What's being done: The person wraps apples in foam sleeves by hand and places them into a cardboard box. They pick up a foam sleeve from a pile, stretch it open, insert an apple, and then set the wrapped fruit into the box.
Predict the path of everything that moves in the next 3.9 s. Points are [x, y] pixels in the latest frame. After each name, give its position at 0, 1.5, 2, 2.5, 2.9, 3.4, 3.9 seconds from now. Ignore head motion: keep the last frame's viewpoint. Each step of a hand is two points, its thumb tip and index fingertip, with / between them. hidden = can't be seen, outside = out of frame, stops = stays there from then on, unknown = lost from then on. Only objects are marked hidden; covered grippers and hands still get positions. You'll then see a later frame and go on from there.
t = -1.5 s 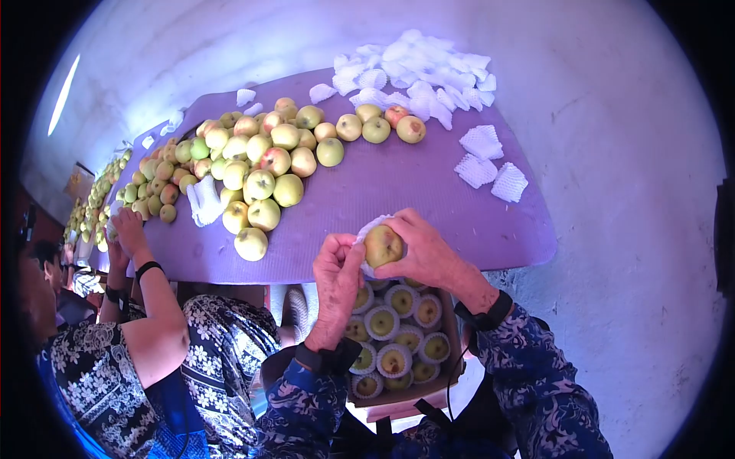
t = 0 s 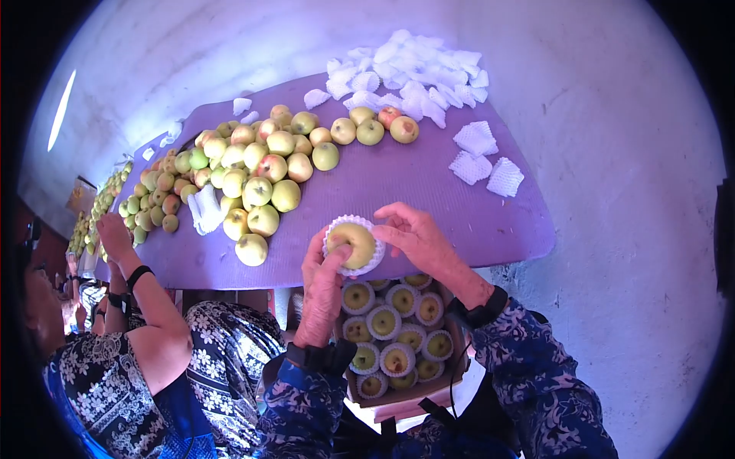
yellow-green apple: [351, 244] [357, 242] [350, 261] [393, 328] [414, 376] [424, 378] [419, 375]
white foam sleeve: [353, 247] [349, 238] [350, 264] [393, 330] [415, 379] [426, 381] [420, 378]
left hand: [345, 247]/[338, 226] [365, 245]/[350, 223] [352, 265]/[345, 236] [395, 330]/[391, 293] [371, 368]/[368, 353] [392, 369]/[396, 368] [389, 369]/[392, 363]
right hand: [376, 233]/[375, 225] [360, 259]/[366, 215] [354, 282]/[365, 246] [385, 346]/[400, 302] [420, 390]/[409, 359] [424, 391]/[428, 369] [420, 388]/[420, 357]

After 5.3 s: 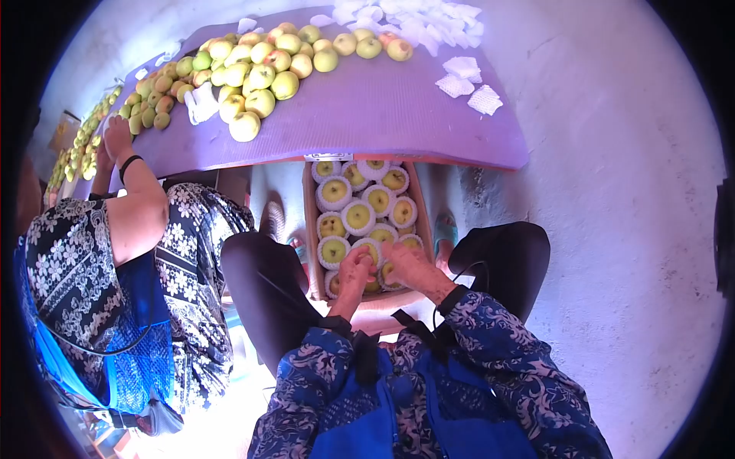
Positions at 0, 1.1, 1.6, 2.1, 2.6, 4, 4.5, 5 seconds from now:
white foam sleeve: [455, 86] [455, 86] [455, 86] [455, 86] [454, 84] [345, 118] [347, 126] [332, 121]
left hand: [369, 257]/[368, 250] [370, 257]/[366, 252] [368, 234]/[371, 229] [363, 135]/[370, 135] [358, 124]/[364, 124] [329, 107]/[323, 100] [331, 114]/[329, 103] [316, 106]/[314, 99]
right hand: [392, 282]/[387, 252] [388, 266]/[382, 259] [388, 271]/[384, 262] [377, 214]/[379, 206] [457, 98]/[455, 95] [351, 92]/[352, 88] [357, 95]/[357, 94] [369, 80]/[372, 83]

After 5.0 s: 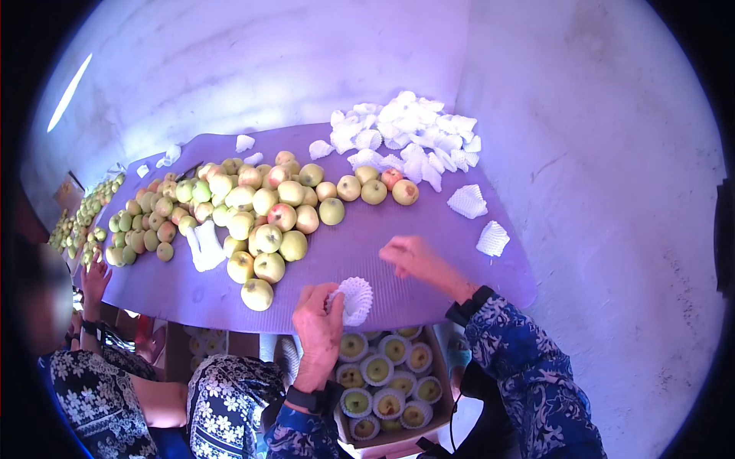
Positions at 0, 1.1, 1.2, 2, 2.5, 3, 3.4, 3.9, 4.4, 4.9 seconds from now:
yellow apple with brown patch: [405, 192] [405, 223] [406, 238] [393, 278] [389, 292] [385, 289] [381, 286] [370, 297] [362, 291] [367, 291]
white foam sleeve: [353, 301] [355, 296] [360, 296] [375, 300] [374, 298] [372, 285] [373, 281] [360, 289] [362, 283] [368, 286]
left hand: [338, 297]/[335, 289] [342, 292]/[337, 283] [348, 293]/[343, 285] [365, 290]/[361, 281] [363, 288]/[362, 285] [381, 291]/[365, 283] [384, 290]/[368, 274] [375, 291]/[359, 281] [359, 285]/[349, 275] [362, 287]/[351, 277]
right hand: [386, 257]/[388, 254] [409, 238]/[407, 202] [411, 255]/[409, 220] [400, 287]/[390, 259] [387, 312]/[386, 275] [385, 307]/[384, 273] [380, 307]/[381, 260] [373, 317]/[367, 277] [384, 283]/[377, 271] [392, 280]/[389, 270]

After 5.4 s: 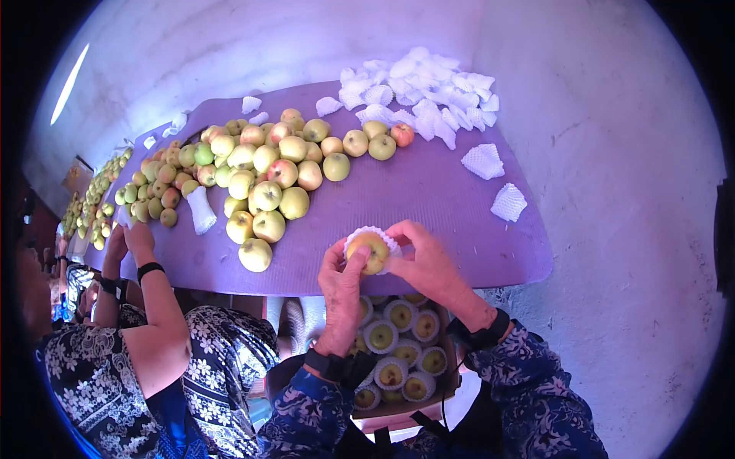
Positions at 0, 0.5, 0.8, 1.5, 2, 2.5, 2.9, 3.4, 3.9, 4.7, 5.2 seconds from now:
yellow apple with brown patch: [369, 252] [382, 242] [382, 243] [381, 251] [362, 266] [360, 261] [365, 294] [444, 311] [412, 337] [367, 298] hidden
white foam sleeve: [373, 248] [383, 242] [384, 244] [377, 253] [362, 270] [353, 264] [358, 296] [426, 308] [404, 341] [362, 300] [364, 287]
left hand: [362, 248]/[352, 239] [353, 244]/[356, 237] [355, 247]/[355, 239] [338, 241]/[361, 242] [332, 243]/[365, 241] [323, 244]/[364, 239] [339, 273]/[374, 268] [309, 294]/[332, 294] [324, 327]/[322, 325] [371, 371]/[367, 369] [376, 372]/[376, 371]
right hand: [385, 261]/[391, 234] [377, 259]/[394, 222] [381, 258]/[395, 224] [376, 275]/[388, 225] [369, 304]/[362, 226] [365, 288]/[358, 230] [367, 313]/[356, 269] [420, 334]/[448, 280] [404, 358]/[416, 322] [372, 314]/[369, 287] [366, 294]/[368, 280]

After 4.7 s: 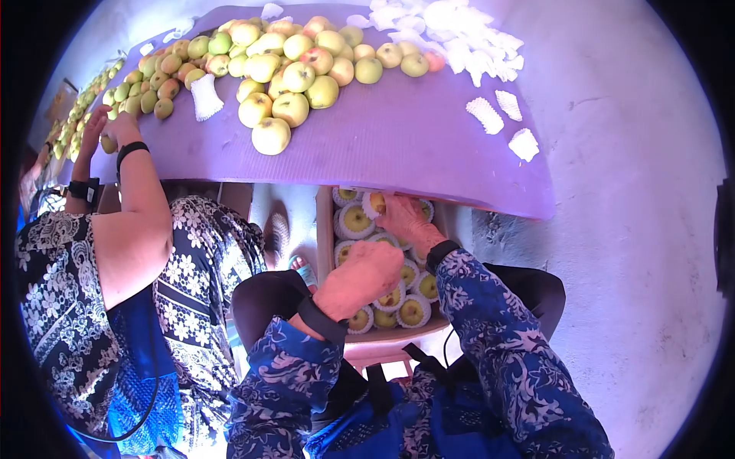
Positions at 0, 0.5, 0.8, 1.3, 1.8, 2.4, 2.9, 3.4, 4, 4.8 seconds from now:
white foam sleeve: [372, 204] [371, 195] [358, 190] hidden hidden hidden hidden hidden hidden hidden
left hand: [389, 272]/[383, 271] [394, 274]/[393, 274] [401, 278]/[399, 278] [401, 283]/[402, 280] [395, 284]/[396, 278] [401, 282]/[402, 280] [398, 290]/[401, 277] [402, 280]/[403, 270] [410, 265]/[398, 260] [399, 160]/[397, 173]
right hand: [380, 220]/[381, 192] [373, 202]/[376, 189] [364, 206]/[361, 188] [370, 203]/[371, 189] [372, 193]/[372, 184] [370, 192]/[378, 180] [380, 181]/[373, 173] [372, 194]/[372, 183] [375, 212]/[372, 198] [469, 145]/[475, 132]

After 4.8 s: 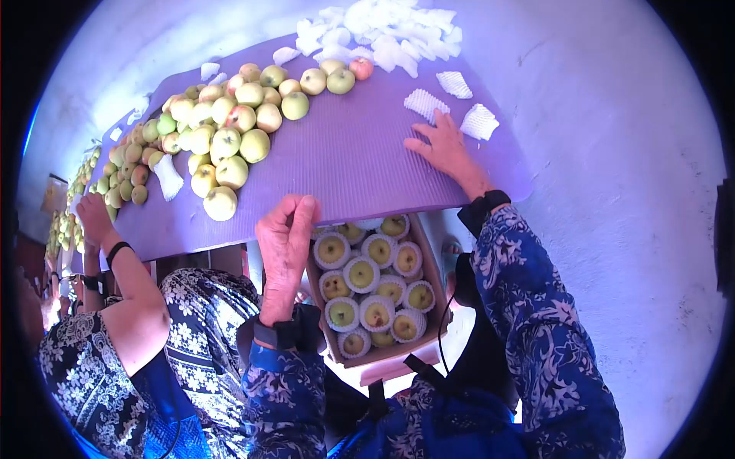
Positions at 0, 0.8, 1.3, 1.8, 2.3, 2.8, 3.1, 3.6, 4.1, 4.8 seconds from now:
white foam sleeve: [426, 106] [361, 165] [351, 204] [347, 209] [347, 225] [321, 209] [328, 214] [316, 211] [264, 203] [290, 199]
left hand: [309, 201]/[316, 210] [337, 203]/[314, 169] [336, 208]/[326, 192] [332, 212]/[322, 209] [336, 221]/[324, 208] [303, 204]/[296, 197] [320, 207]/[304, 196] [302, 203]/[292, 195] [244, 199]/[238, 195] [271, 193]/[264, 188]
right hand: [408, 145]/[415, 127] [387, 155]/[387, 155] [363, 189]/[363, 189] [354, 204]/[354, 186] [343, 208]/[337, 198] [333, 197]/[331, 184] [336, 203]/[335, 191] [324, 194]/[324, 178] [370, 134]/[364, 135] [381, 148]/[379, 151]

